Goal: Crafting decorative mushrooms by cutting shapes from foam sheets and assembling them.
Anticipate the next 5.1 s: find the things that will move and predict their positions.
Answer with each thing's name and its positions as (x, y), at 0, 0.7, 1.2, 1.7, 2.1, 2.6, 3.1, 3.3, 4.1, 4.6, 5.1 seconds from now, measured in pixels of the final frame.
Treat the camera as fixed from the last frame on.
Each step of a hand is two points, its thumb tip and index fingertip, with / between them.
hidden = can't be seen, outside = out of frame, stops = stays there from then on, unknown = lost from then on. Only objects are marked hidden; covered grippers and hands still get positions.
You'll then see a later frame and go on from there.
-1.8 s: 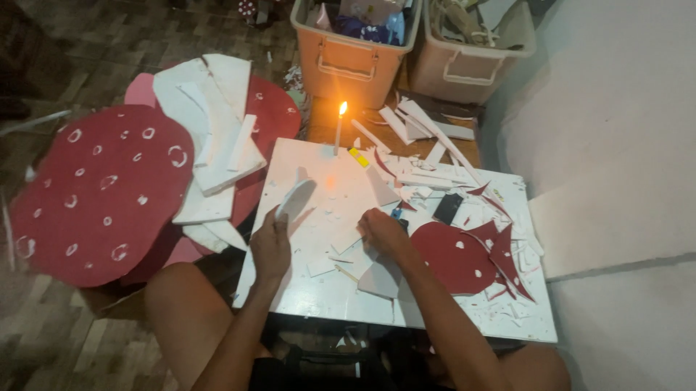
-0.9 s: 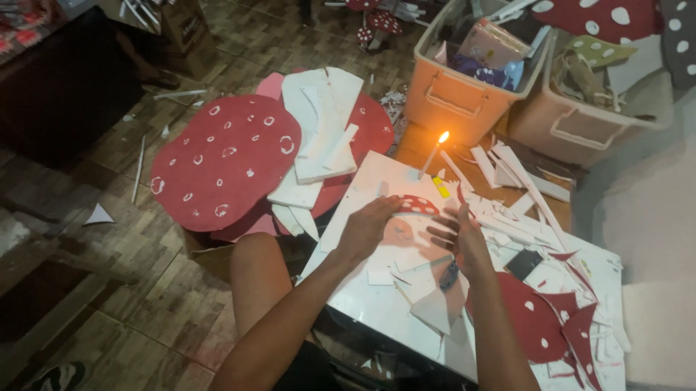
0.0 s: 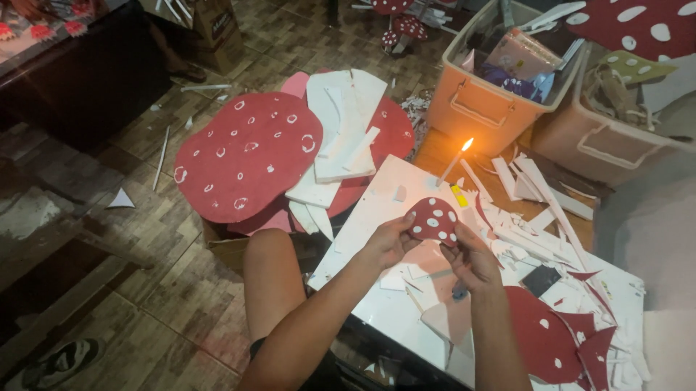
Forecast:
small red mushroom cap with white dots: (433, 219) (427, 218) (430, 219) (440, 232) (398, 193) (399, 201) (410, 212) (425, 224) (445, 225) (437, 217) (457, 218)
left hand: (412, 212)/(417, 214) (402, 218)/(405, 219) (404, 219)/(407, 219) (416, 244)/(427, 212) (386, 207)/(387, 208) (388, 216)/(386, 215) (394, 223)/(395, 217) (402, 230)/(410, 216) (417, 214)/(425, 218) (422, 238)/(422, 233) (418, 246)/(422, 250)
right hand: (458, 226)/(453, 223) (458, 224)/(452, 228) (458, 227)/(454, 238) (472, 239)/(468, 250) (507, 241)/(503, 250) (508, 248)/(500, 264) (484, 248)/(477, 255) (481, 253)/(480, 251) (471, 242)/(470, 234) (462, 238)/(463, 232) (478, 244)/(479, 238)

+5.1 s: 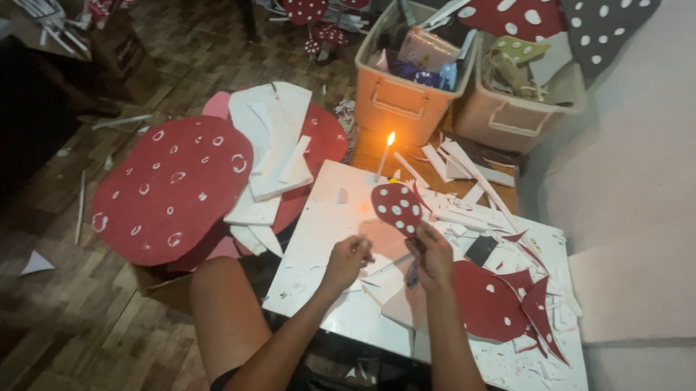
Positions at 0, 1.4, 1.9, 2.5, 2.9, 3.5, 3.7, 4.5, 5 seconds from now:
small red mushroom cap with white dots: (397, 209) (364, 227) (364, 222) (362, 235) stops
left hand: (366, 242)/(371, 245) (366, 221)/(358, 207) (328, 204)/(329, 202) (356, 214)/(353, 212) (345, 204)/(349, 211) (353, 221)/(353, 220) (352, 221)/(354, 210) (348, 228)/(350, 223) (355, 215)/(352, 214)
right hand: (420, 229)/(420, 223) (388, 236)/(388, 229) (392, 232)/(393, 226) stops

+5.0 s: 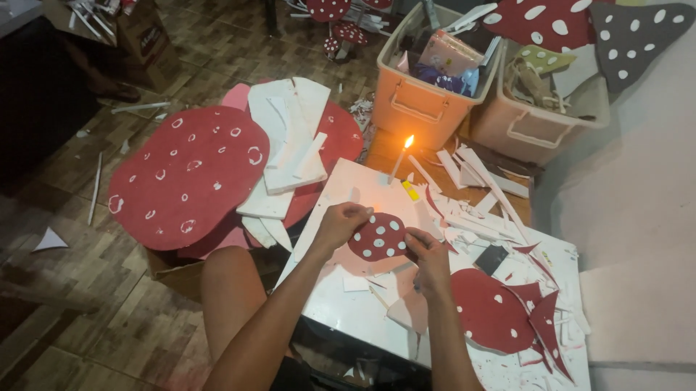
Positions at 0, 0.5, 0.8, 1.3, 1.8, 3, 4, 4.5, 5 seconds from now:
small red mushroom cap with white dots: (377, 237) (383, 228) (380, 229) (386, 217) (384, 210) (326, 221) (407, 197) (421, 205) (434, 199)
white foam mushroom stem: (426, 219) (426, 219) (426, 219) (426, 219) (426, 219) (426, 219) (419, 222) (422, 234) (430, 229)
left hand: (370, 214)/(366, 213) (360, 215)/(359, 219) (355, 224)/(357, 226) (364, 211)/(369, 215) (384, 224)/(351, 193) (307, 208)/(325, 204) (407, 200)/(413, 180) (430, 219)/(428, 188) (434, 221)/(435, 189)
right hand: (404, 235)/(406, 230) (408, 233)/(407, 231) (411, 232)/(404, 233) (415, 227)/(406, 235) (408, 232)/(406, 229) (444, 237)/(450, 247) (411, 237)/(428, 214) (425, 223)/(424, 207) (433, 219)/(431, 208)

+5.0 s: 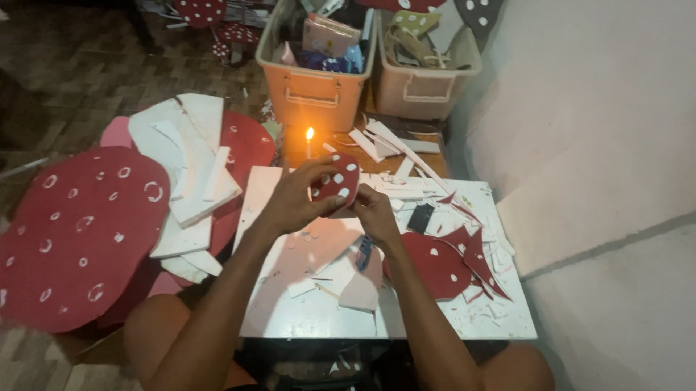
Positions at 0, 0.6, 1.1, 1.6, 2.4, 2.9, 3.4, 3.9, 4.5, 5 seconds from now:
small red mushroom cap with white dots: (336, 182) (338, 185) (322, 181) (318, 180) (344, 196) (341, 201) (342, 199) (332, 195) (275, 239) (275, 239)
white foam mushroom stem: (344, 212) (343, 213) (340, 209) (333, 214) hidden hidden hidden (345, 208) (333, 267) (308, 282)
left hand: (342, 203)/(335, 173) (341, 201)/(339, 177) (325, 191)/(324, 172) (313, 179)/(316, 172) (351, 216)/(342, 191) (350, 214)/(341, 193) (349, 211)/(340, 190) (348, 213)/(332, 182) (318, 264)/(299, 244) (303, 280)/(302, 272)
right hand: (344, 201)/(339, 192) (341, 201)/(337, 192) (338, 196)/(334, 187) (327, 197)/(328, 195) (346, 203)/(345, 199) (349, 208)/(349, 211) (348, 205)/(346, 207) (344, 203)/(342, 198) (340, 254)/(344, 248) (439, 203)/(437, 224)

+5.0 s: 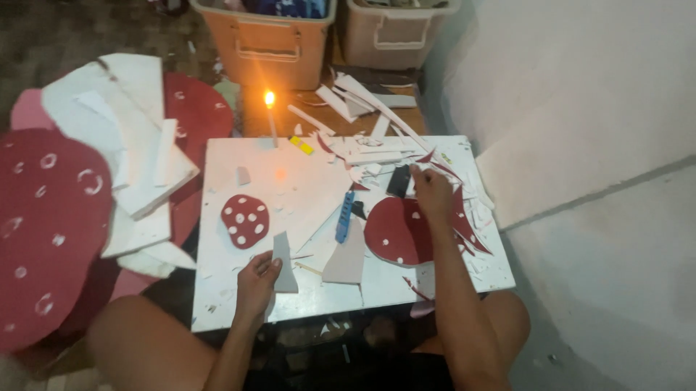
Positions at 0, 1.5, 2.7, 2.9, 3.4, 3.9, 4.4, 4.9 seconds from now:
white foam mushroom stem: (284, 264) (277, 264) (281, 253) (280, 252) (279, 253) (275, 251) (263, 221) (275, 221)
short glue stick: hidden (293, 111) (278, 110) (277, 109) (280, 111) (281, 109) (284, 185) (294, 203)
left hand: (278, 265)/(276, 255) (271, 265)/(272, 255) (274, 253)/(274, 243) (274, 253)/(274, 243) (273, 253)/(274, 243) (269, 253)/(263, 238) (264, 224)/(263, 215) (272, 226)/(275, 217)
right hand: (414, 167)/(414, 188) (301, 117)/(297, 120) (284, 108)/(285, 110) (285, 109)/(285, 109) (289, 113)/(288, 111) (289, 108)/(293, 115) (299, 184)/(299, 186) (300, 192)/(307, 207)

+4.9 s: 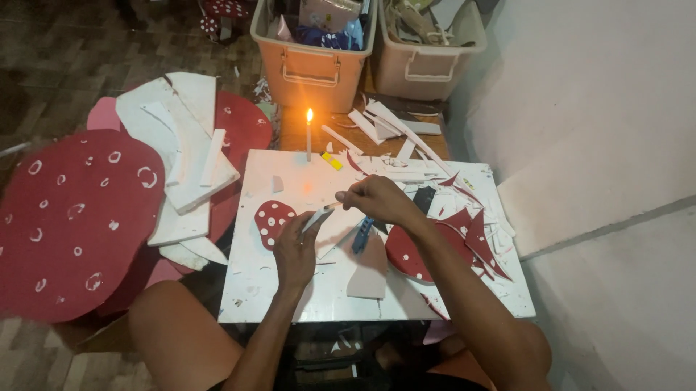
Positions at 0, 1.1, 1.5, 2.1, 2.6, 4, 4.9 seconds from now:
small red mushroom cap with white dots: (274, 223) (274, 223) (274, 223) (279, 226) (274, 214) (308, 201) (338, 190)
white foam mushroom stem: (316, 219) (299, 217) (328, 233) (353, 239) (321, 230) (321, 218) hidden
short glue stick: (335, 204) (360, 202) (367, 202) (367, 202) (367, 202) (367, 202) hidden
left hand: (314, 223)/(317, 216) (296, 218)/(294, 209) (327, 228)/(316, 221) (283, 249)/(288, 210) (245, 220)/(270, 196) (312, 231)/(309, 186) (340, 198)/(339, 181)
right hand: (342, 194)/(346, 210) (361, 183)/(356, 187) (336, 217)/(336, 208) (353, 230)/(354, 221) (318, 221)/(318, 209) (321, 218)/(324, 210) (343, 199)/(339, 190)

